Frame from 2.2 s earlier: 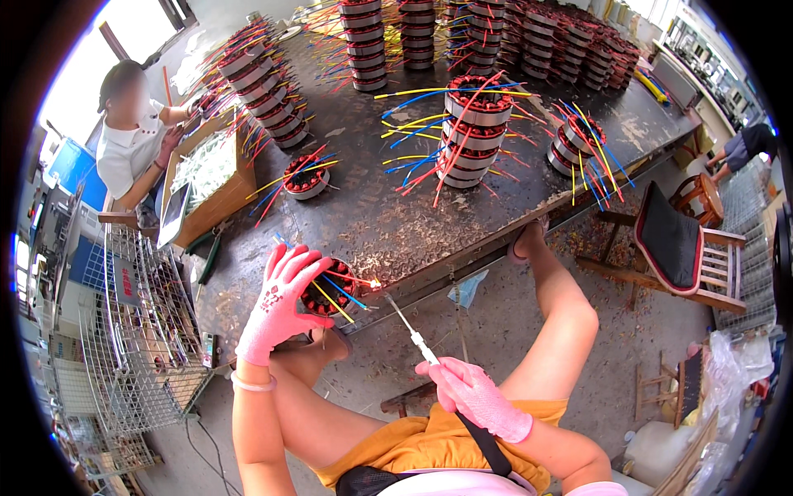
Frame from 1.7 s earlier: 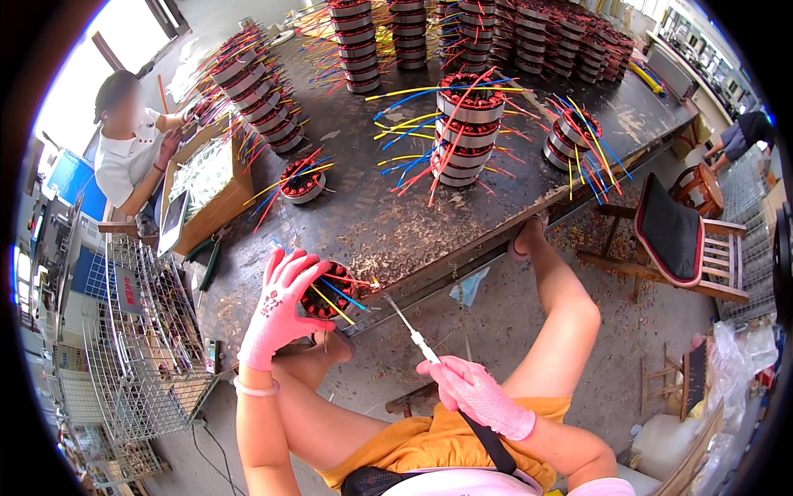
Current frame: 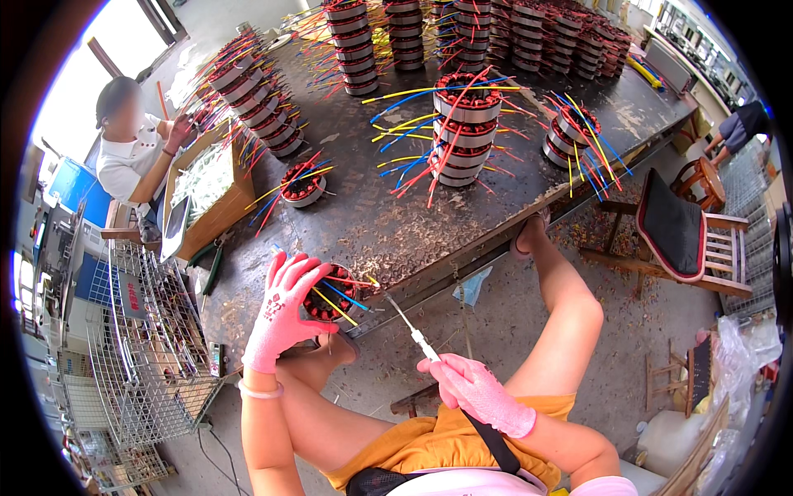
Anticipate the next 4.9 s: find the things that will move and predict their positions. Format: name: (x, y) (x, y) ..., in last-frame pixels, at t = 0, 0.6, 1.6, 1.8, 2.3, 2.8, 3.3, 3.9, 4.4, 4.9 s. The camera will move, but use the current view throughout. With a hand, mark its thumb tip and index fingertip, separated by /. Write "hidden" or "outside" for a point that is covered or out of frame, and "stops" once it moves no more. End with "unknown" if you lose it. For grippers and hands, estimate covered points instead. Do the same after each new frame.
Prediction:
motor stator with red windings and colored wires: hidden (327, 292) (281, 184) (290, 176) (294, 181) (282, 184) (244, 357) (239, 403) (246, 399) (255, 384)
slim metal gas torch: (423, 342) (423, 342) (513, 323) (523, 315) (520, 310) (520, 320) (511, 321) (520, 328) (513, 334) (510, 342)
right hand: (433, 363)/(419, 370) (434, 364)/(419, 369) (525, 347)/(500, 348) (534, 339)/(510, 340) (534, 332)/(507, 334) (528, 341)/(507, 353) (520, 343)/(504, 351) (527, 345)/(508, 358) (522, 351)/(505, 367) (521, 358)/(491, 376)

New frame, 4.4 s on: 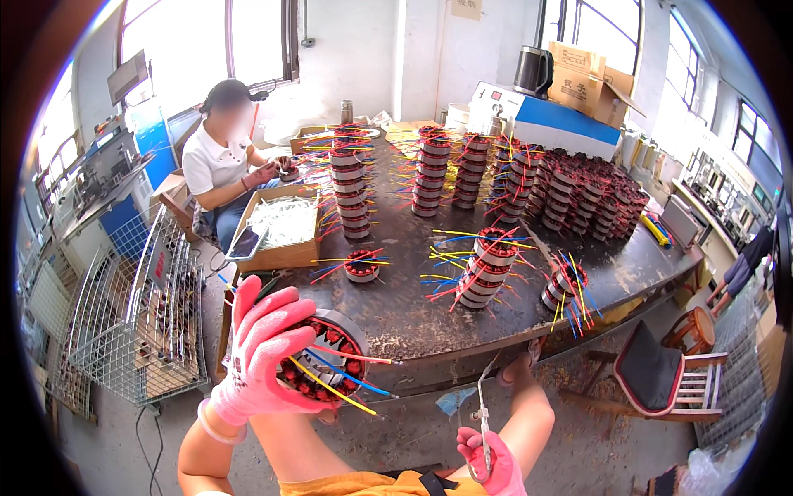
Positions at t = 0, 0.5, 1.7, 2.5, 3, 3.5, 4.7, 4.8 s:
motor stator with red windings and colored wires: (322, 358) (324, 356) (346, 261) (358, 260) stops
slim metal gas torch: (483, 419) (479, 421) (498, 412) (500, 406) (501, 408) (496, 412) (512, 410) (510, 410)
left hand: (338, 392)/(308, 333) (322, 378)/(301, 375) (353, 281)/(343, 241) (367, 270)/(355, 240) (360, 284)/(354, 251) (395, 387)/(396, 349) (416, 381)/(421, 348) (411, 377)/(416, 344)
right hand: (487, 434)/(470, 442) (485, 435)/(458, 446) (503, 427)/(478, 432) (504, 418)/(481, 426) (505, 424)/(484, 428) (503, 428)/(477, 434) (519, 428)/(492, 434) (518, 427)/(492, 433)

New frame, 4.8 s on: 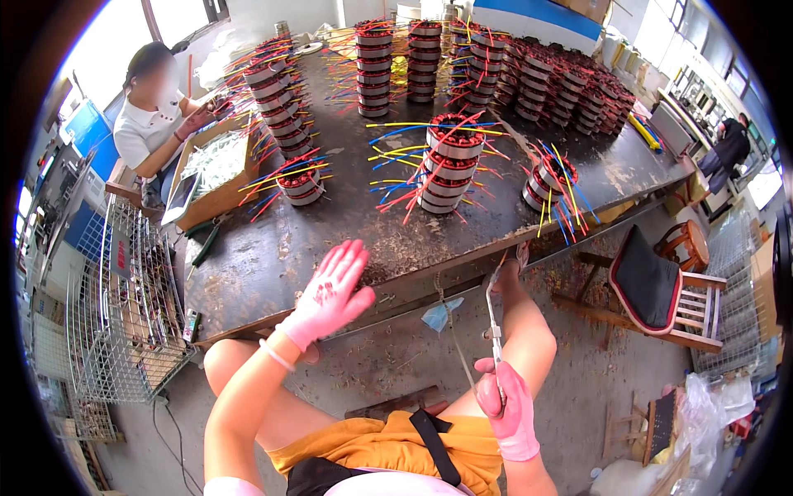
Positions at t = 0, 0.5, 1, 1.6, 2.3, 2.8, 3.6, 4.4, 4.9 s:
slim metal gas torch: (497, 342) (500, 341) (500, 345) (513, 336) (454, 346) (392, 356) (387, 357) stops
motor stator with red windings and colored wires: (456, 135) (456, 135) (456, 135) (456, 135) (332, 258) (311, 276) stops
left hand: (378, 308)/(378, 269) (365, 327)/(366, 291) (397, 374)/(410, 345) (455, 167)/(440, 106) (346, 293)/(336, 219) (318, 304)/(304, 246) stops
right hand: (507, 365)/(477, 371) (509, 362)/(479, 367) (513, 365)/(481, 372) (516, 358)/(489, 357) (463, 370)/(443, 376) (400, 375)/(387, 380) (395, 378)/(383, 382) stops

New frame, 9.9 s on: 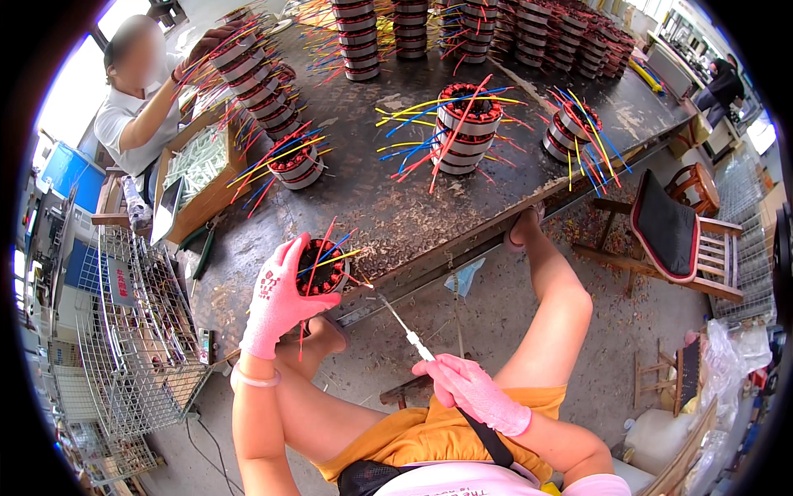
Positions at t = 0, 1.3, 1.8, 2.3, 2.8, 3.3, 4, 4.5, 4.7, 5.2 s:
left hand: (329, 299)/(305, 235) (334, 299)/(304, 237) (330, 301)/(309, 236) (330, 306)/(322, 239) stops

